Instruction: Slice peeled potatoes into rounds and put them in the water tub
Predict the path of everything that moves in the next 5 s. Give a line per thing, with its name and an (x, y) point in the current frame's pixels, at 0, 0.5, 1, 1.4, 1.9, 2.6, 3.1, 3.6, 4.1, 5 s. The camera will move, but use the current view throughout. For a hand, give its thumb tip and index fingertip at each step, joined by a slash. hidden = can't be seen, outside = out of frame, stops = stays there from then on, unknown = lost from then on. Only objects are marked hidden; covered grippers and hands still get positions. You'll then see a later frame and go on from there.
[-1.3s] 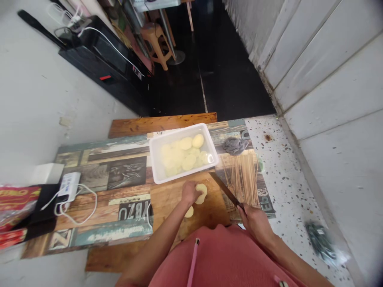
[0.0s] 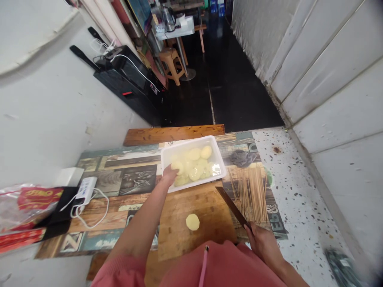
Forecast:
kitchen cleaver: (234, 209) (233, 210) (231, 212) (230, 210) (228, 210) (222, 212) (217, 211) (212, 220) (210, 221) (207, 221)
peeled potato end piece: (193, 222) (193, 222) (193, 222) (193, 222) (193, 222) (195, 207) (201, 206) (196, 204) (190, 210) (196, 208)
left hand: (183, 166)/(179, 164) (182, 169)/(177, 160) (201, 169)/(199, 160) (193, 166)/(193, 162) (188, 207)/(191, 200) (195, 208)/(196, 214) (200, 210)/(202, 206) (200, 205)/(198, 213) (197, 208)/(196, 213) (198, 211)/(199, 212)
right hand: (246, 226)/(246, 232) (245, 228)/(246, 234) (246, 231)/(246, 237) (244, 228)/(245, 236) (241, 227)/(244, 233) (237, 227)/(238, 234) (232, 224)/(233, 230) (227, 226)/(227, 229) unknown

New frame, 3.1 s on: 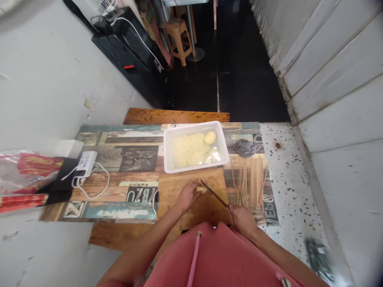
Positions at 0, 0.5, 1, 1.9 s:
kitchen cleaver: (216, 195) (210, 203) (208, 203) (205, 203)
peeled potato end piece: (201, 189) (196, 187) (190, 191) (196, 190)
left hand: (199, 192)/(202, 189) (200, 188)/(197, 195) stops

